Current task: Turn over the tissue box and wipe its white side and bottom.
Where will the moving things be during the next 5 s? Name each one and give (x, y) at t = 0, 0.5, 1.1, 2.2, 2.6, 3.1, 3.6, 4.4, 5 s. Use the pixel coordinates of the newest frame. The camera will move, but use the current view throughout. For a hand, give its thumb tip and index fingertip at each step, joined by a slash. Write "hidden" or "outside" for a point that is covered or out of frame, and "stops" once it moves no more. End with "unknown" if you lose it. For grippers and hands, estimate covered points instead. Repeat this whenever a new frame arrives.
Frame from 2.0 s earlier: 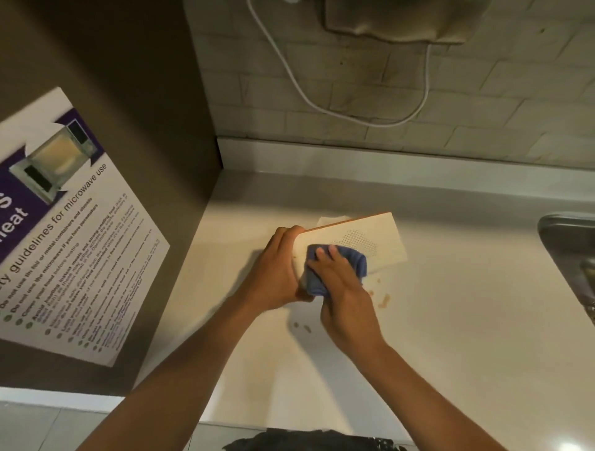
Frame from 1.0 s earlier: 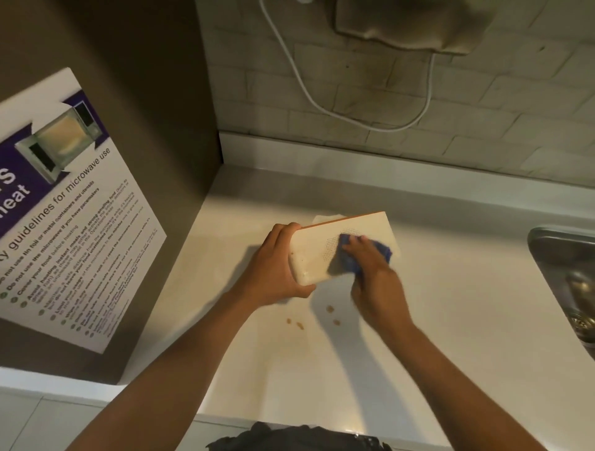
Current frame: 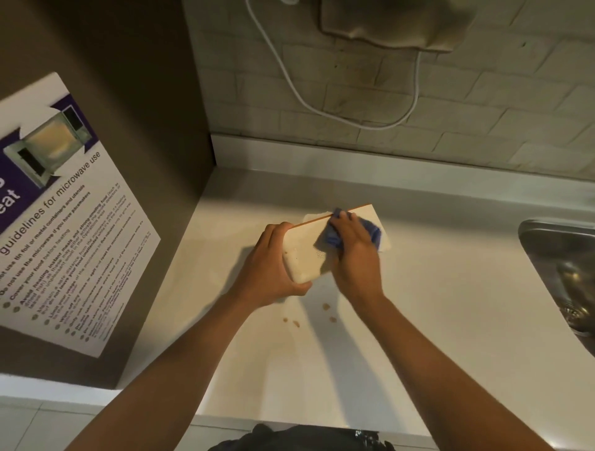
white tissue box with wooden lid: (333, 243) (335, 241) (318, 229) (323, 236) (337, 237) (335, 236) (333, 226) (334, 221) (331, 217)
blue cleaning cloth: (352, 232) (328, 237) (364, 241) (369, 240) (365, 269) (391, 248) (392, 241) (380, 239) (357, 228)
left hand: (314, 286)/(295, 227) (317, 281)/(294, 229) (315, 267)/(321, 182) (308, 275)/(301, 204) (327, 278)/(315, 206) (326, 274)/(314, 204) (324, 264)/(308, 196) (333, 257)/(312, 190) (332, 252)/(306, 187)
right hand: (341, 240)/(336, 218) (316, 244)/(308, 227) (370, 254)/(363, 226) (328, 275)/(364, 205) (370, 269)/(353, 245) (377, 248)/(385, 218) (387, 235)/(383, 218) (384, 252)/(384, 216) (339, 244)/(339, 205)

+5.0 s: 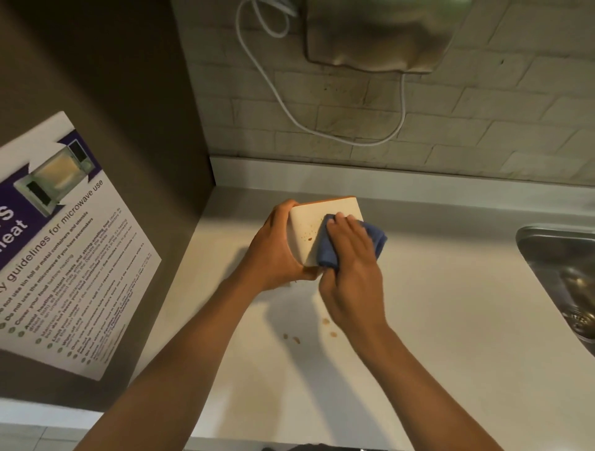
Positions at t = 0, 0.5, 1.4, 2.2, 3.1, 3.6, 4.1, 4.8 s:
white tissue box with wooden lid: (324, 232) (322, 230) (325, 226) (325, 224) (319, 219) (303, 227) (304, 211) (300, 237)
blue cleaning cloth: (350, 242) (339, 246) (327, 230) (329, 215) (320, 259) (363, 278) (355, 236) (335, 250)
left hand: (327, 267)/(300, 204) (322, 260)/(295, 201) (326, 259)/(300, 212) (328, 239)/(315, 215) (319, 233)/(286, 198) (304, 236)/(261, 199) (321, 248)/(269, 197) (317, 262)/(273, 218)
right hand: (333, 259)/(331, 220) (326, 262)/(322, 228) (309, 247)/(303, 214) (307, 218)/(304, 202) (318, 272)/(303, 244) (366, 281)/(367, 271) (354, 240)/(356, 212) (337, 258)/(336, 220)

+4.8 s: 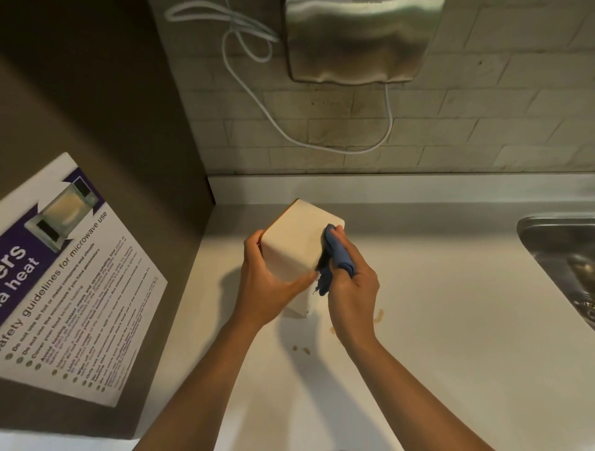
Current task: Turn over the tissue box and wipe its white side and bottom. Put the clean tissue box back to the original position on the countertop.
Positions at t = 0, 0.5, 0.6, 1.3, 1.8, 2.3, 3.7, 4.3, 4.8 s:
white tissue box with wooden lid: (299, 249) (295, 252) (295, 253) (303, 247) (292, 258) (308, 274) (324, 268) (334, 236) (334, 247)
blue cleaning cloth: (334, 259) (308, 283) (300, 300) (306, 316) (340, 300) (356, 313) (366, 298) (329, 297) (322, 296)
left hand: (318, 272)/(272, 232) (300, 233)/(265, 218) (299, 232)/(266, 213) (320, 283)/(269, 236) (322, 290)/(297, 236) (341, 305)/(343, 255) (304, 309)/(278, 247) (315, 282)/(273, 228) (313, 283)/(278, 236)
right hand: (336, 266)/(332, 230) (309, 305)/(318, 260) (302, 325)/(314, 276) (310, 319)/(305, 311) (359, 265)/(333, 267) (352, 253)/(328, 275) (372, 276)/(372, 280) (333, 315)/(337, 280) (311, 315)/(309, 285)

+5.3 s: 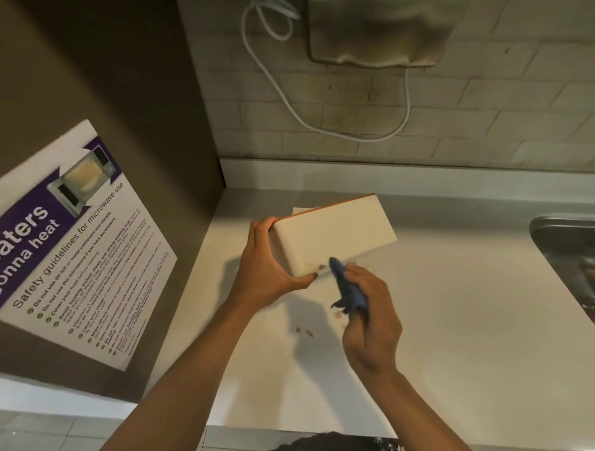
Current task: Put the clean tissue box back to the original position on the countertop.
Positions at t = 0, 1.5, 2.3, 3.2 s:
white tissue box with wooden lid: (334, 235) (325, 273) stops
blue cleaning cloth: (348, 289) (389, 277) (426, 313) (435, 319)
left hand: (318, 275)/(279, 221) (293, 317)/(273, 259) (276, 285)/(276, 269) (272, 282)/(272, 263)
right hand: (360, 296)/(350, 272) (394, 278)/(383, 260) (420, 333)/(405, 305) (415, 322)/(422, 306)

